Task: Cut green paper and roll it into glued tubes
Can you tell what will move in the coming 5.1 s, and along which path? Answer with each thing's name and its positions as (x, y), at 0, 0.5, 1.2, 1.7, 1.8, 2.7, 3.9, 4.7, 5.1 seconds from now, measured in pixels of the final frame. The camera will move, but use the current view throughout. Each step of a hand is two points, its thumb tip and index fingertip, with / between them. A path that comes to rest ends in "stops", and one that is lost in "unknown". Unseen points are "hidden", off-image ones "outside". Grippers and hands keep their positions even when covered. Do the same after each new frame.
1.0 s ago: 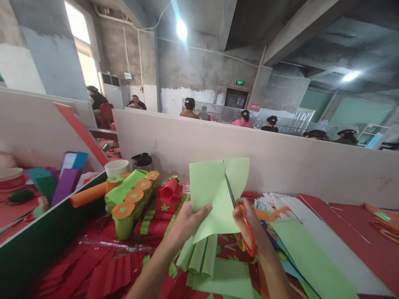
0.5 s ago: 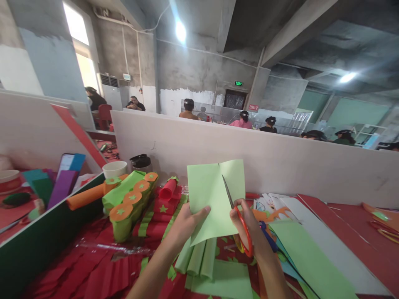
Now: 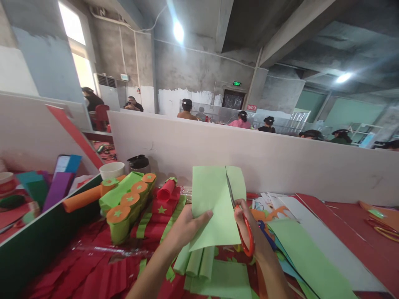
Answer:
red and yellow handled scissors: (240, 216) (239, 215) (242, 213) (243, 214) (244, 214) (244, 214) (258, 235) (230, 286) (230, 286)
light green paper sheet: (212, 206) (211, 205) (215, 210) (217, 211) (217, 212) (219, 215) (180, 185) (194, 195) (203, 203)
light green paper offcut: (238, 184) (233, 183) (235, 182) (236, 184) (237, 183) hidden (245, 245) (274, 287) (264, 286)
left hand: (215, 212)/(216, 211) (215, 212)/(215, 211) (218, 215)/(219, 210) (220, 217)/(221, 212) (221, 217)/(222, 211) (221, 219)/(223, 210) (187, 193)/(186, 187) (198, 204)/(197, 205) (205, 209)/(204, 212)
right hand: (235, 206)/(233, 213) (233, 204)/(234, 210) (236, 203)/(235, 209) (238, 203)/(235, 208) (238, 203)/(236, 209) (240, 201)/(238, 208) (246, 240)/(244, 229) (229, 285)/(239, 285) (269, 255)/(271, 251)

